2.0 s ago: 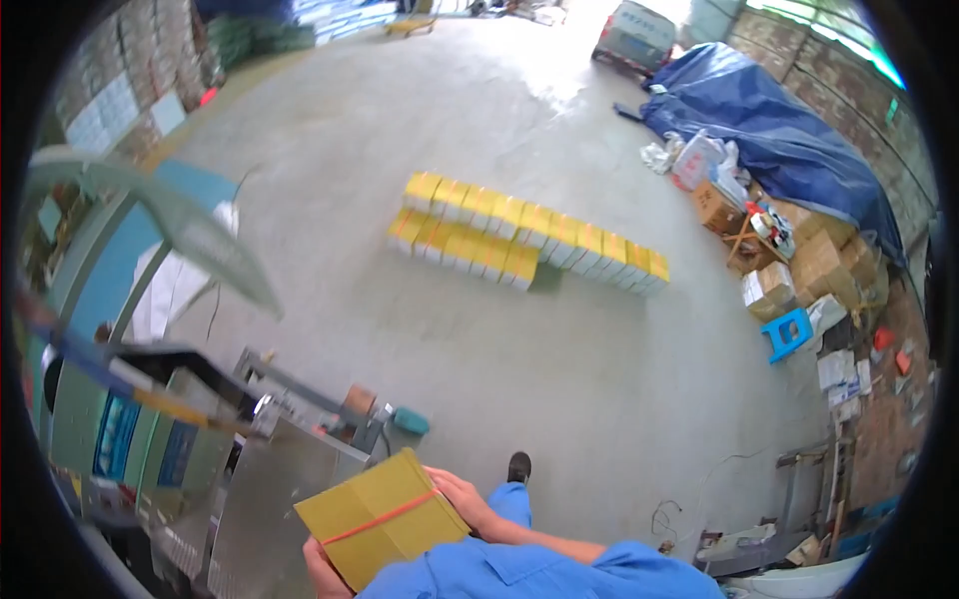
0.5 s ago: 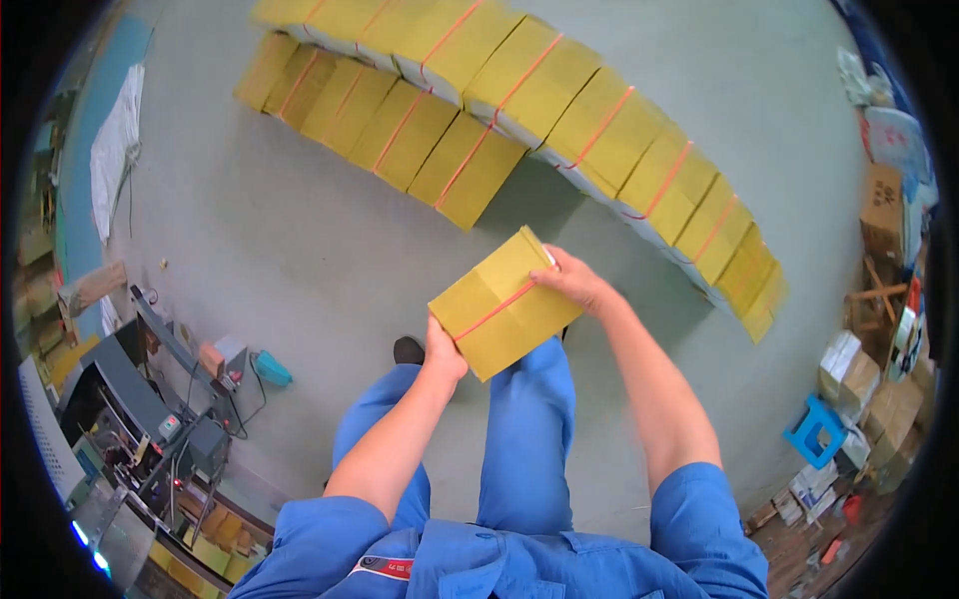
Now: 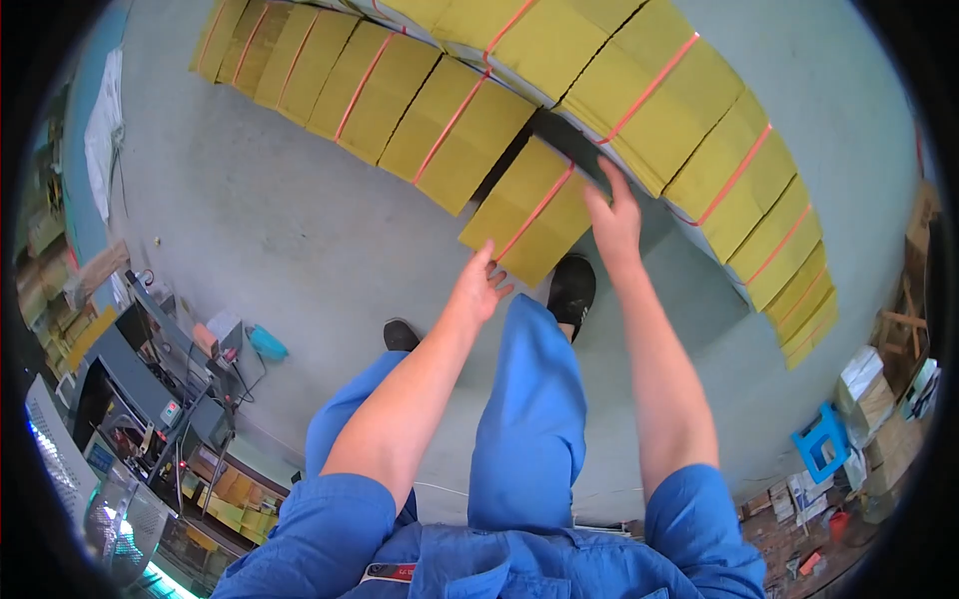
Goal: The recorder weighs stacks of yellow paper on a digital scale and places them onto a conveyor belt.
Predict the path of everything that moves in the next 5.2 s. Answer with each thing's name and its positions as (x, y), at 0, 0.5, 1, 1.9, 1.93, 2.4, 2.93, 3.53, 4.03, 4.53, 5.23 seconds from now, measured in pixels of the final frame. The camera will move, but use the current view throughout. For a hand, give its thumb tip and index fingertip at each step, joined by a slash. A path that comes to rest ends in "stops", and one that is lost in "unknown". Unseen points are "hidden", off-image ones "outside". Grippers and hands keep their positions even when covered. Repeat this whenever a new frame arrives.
yellow paper bundle tied with red strap: (532, 210) (545, 183) stops
left hand: (484, 238)/(484, 250) (513, 215)/(503, 206) (292, 451)/(291, 442) (505, 543)/(512, 537) (501, 547)/(508, 540) (455, 551)/(459, 547) (416, 566)/(418, 563) (357, 595)/(361, 593) outside (317, 590)/(313, 586) (205, 519)/(186, 509)
right hand: (578, 195)/(598, 163) (570, 196)/(572, 195) (566, 467)/(568, 460) (289, 467)/(297, 458) (294, 482)/(301, 474) (283, 451)/(280, 441) (293, 500)/(296, 496) (313, 574)/(317, 573) (338, 585)/(341, 583) (344, 511)/(347, 508) (279, 482)/(277, 467)

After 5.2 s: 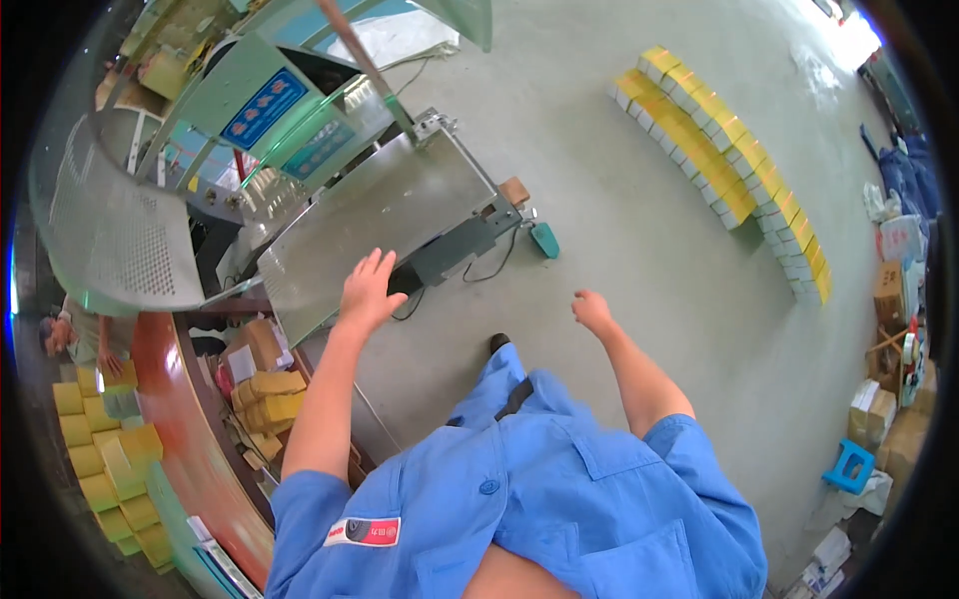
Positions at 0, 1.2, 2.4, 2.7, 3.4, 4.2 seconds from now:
teal digital scale with steel pan: outside outside outside outside outside (294, 595)
white paper sheet: outside outside outside outside outside (256, 578)
thin pad of yellow paper: outside outside outside outside (243, 526) (224, 514)
thin pad of yellow paper: outside outside outside (317, 597) (264, 534) (238, 518)
left hand: (402, 300)/(392, 258) (414, 263)/(404, 235) outside outside outside (278, 577)/(264, 581)
right hand: (576, 306)/(575, 295) (513, 226)/(511, 232) outside outside (274, 541)/(264, 544) (263, 567)/(256, 561)

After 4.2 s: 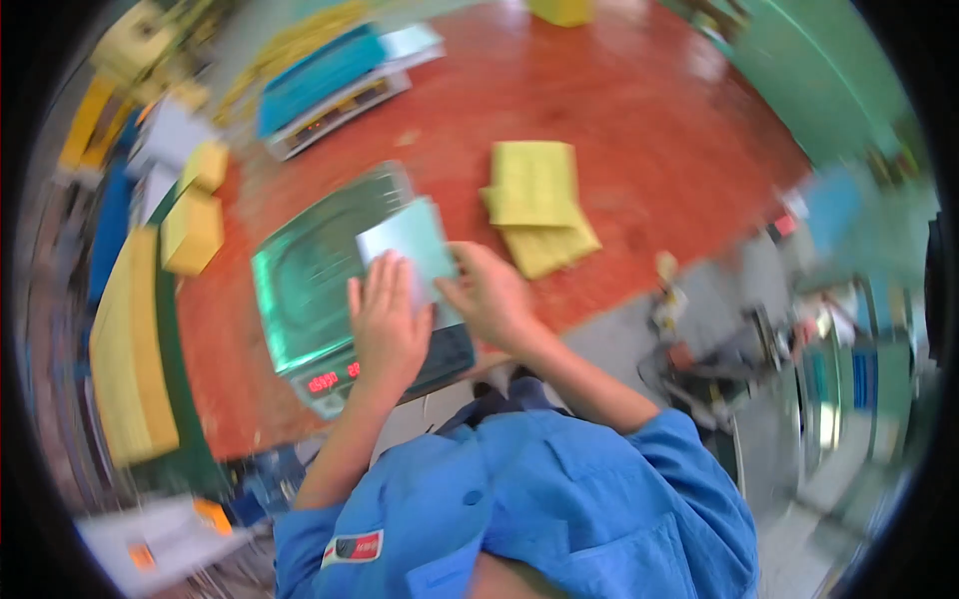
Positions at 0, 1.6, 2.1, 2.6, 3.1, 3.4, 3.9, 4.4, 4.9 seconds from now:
thick stack of yellow paper: (192, 231) (192, 231) (179, 239) (237, 166) stops
left hand: (423, 305)/(400, 261) (173, 350)/(183, 349) (161, 243)/(179, 241) (223, 159)/(241, 158) (227, 503)/(225, 500) (230, 525)/(208, 520) (237, 530)/(218, 522) stops
right hand: (446, 279)/(453, 253) (630, 265)/(614, 262) (542, 295)/(542, 283) (532, 261)/(534, 250) (512, 261)/(509, 248) (528, 276)/(526, 256) (558, 242)/(556, 240) (544, 238)/(544, 233) (554, 232)/(552, 225)

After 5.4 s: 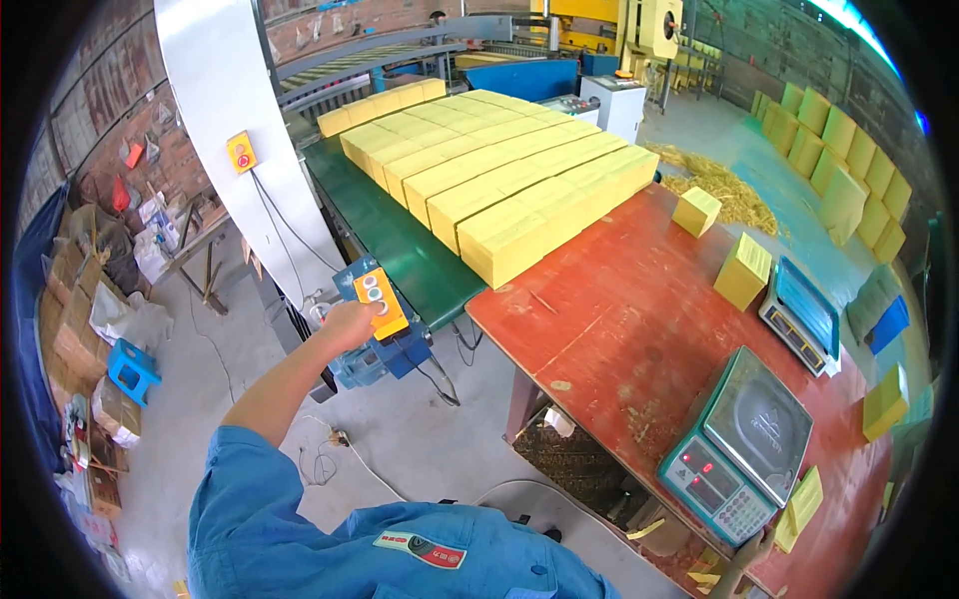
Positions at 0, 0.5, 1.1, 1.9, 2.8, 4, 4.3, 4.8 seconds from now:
thick stack of yellow paper: (502, 244) (502, 244) (502, 244) (543, 302) (594, 361) (785, 423) stops
thick stack of yellow paper: hidden hidden (610, 255) (610, 255) (610, 255) (628, 263) (637, 360) (603, 379)
left hand: (370, 329)/(380, 313) (367, 331)/(378, 311) (357, 332)/(369, 310) (570, 282)/(570, 254) (577, 341)/(594, 339) (632, 278)/(618, 232) (617, 387)/(655, 341) (524, 389)/(536, 400)
right hand: (763, 529)/(763, 527) (759, 533)/(759, 531) (751, 535)/(750, 532) (682, 543)/(673, 540) (598, 437)/(653, 389) (699, 426)/(709, 397) (666, 381)/(682, 343) (616, 405)/(641, 384)

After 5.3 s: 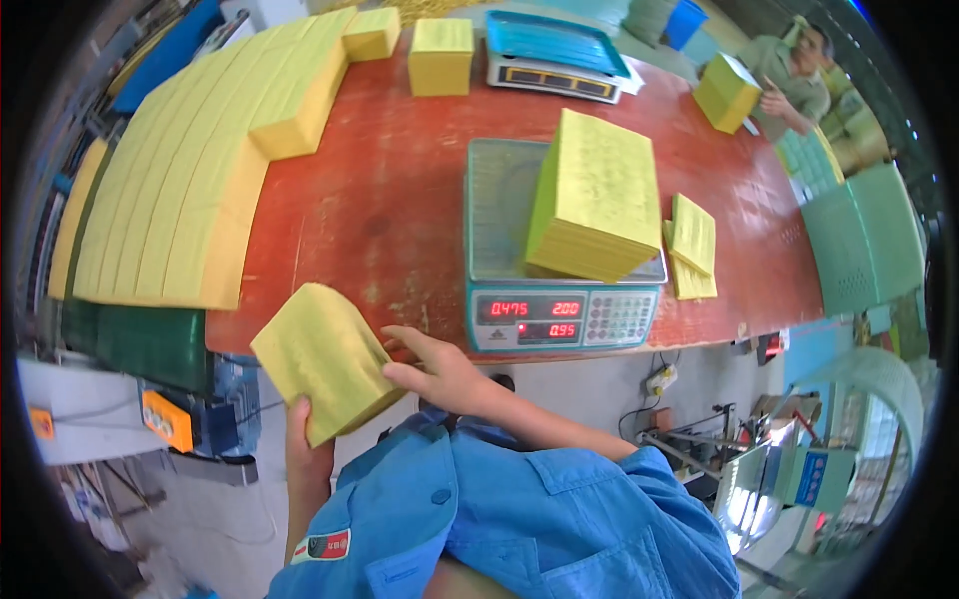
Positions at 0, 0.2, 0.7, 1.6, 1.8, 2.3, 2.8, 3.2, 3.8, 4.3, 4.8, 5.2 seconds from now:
thick stack of yellow paper: (595, 196) (595, 196) (595, 196) (585, 236) (583, 233) (571, 198) (629, 168) stops
thick stack of yellow paper: (328, 361) (348, 328) (643, 129) (623, 139) (607, 127) (584, 113) (585, 88) stops
thin pad of yellow paper: hidden hidden hidden hidden hidden hidden hidden hidden hidden (638, 62) (711, 221) (724, 331)
left hand: (303, 400)/(314, 375) (306, 380)/(317, 353) (624, 86)/(597, 107) (570, 80)/(569, 109) (526, 104)/(549, 111) (519, 94)/(527, 97) (339, 296)/(377, 287) (375, 240)/(407, 229) (611, 133)/(634, 89) (615, 105)/(615, 88) (694, 292)/(701, 281) (700, 233)/(692, 210)
right hand: (388, 375)/(394, 327) (483, 334)/(471, 293) (683, 158)/(652, 155) (669, 182)/(646, 174) (680, 176)/(654, 158) (641, 129)/(610, 121) (716, 305)/(686, 290) (706, 321)/(679, 307) (715, 322)/(692, 309) (710, 307)/(689, 298) (761, 288)/(707, 248) (732, 350)/(732, 329)

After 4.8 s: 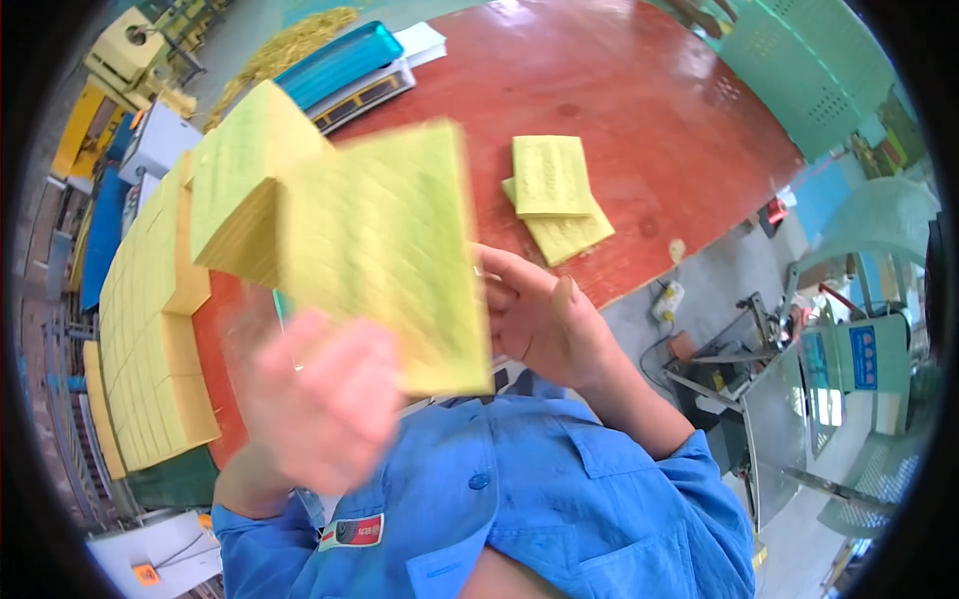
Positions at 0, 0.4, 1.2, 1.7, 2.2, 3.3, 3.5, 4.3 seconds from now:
thin pad of yellow paper: (550, 175) (561, 176) (539, 199) (628, 189) (662, 196) stops
thin pad of yellow paper: (568, 232) (568, 232) (568, 232) (568, 232) (568, 232) (538, 265) (575, 276) (620, 293)
thin pad of yellow paper: (387, 258) (641, 283) (668, 264) (696, 285) (727, 255) (660, 278) (632, 303) (626, 286)
left hand: (376, 376)/(380, 357) (541, 186)/(528, 160) (517, 163)/(513, 158) (611, 145)/(616, 139) (616, 210)/(617, 205) (525, 293)/(504, 260) (553, 306)/(530, 270) (585, 330)/(606, 336)
right hand: (562, 277)/(473, 250) (666, 298)/(662, 267) (702, 263)/(692, 238) (723, 291)/(718, 269) (750, 264)/(738, 246) (694, 275)/(673, 254) (665, 306)/(652, 283) (652, 293)/(643, 270)

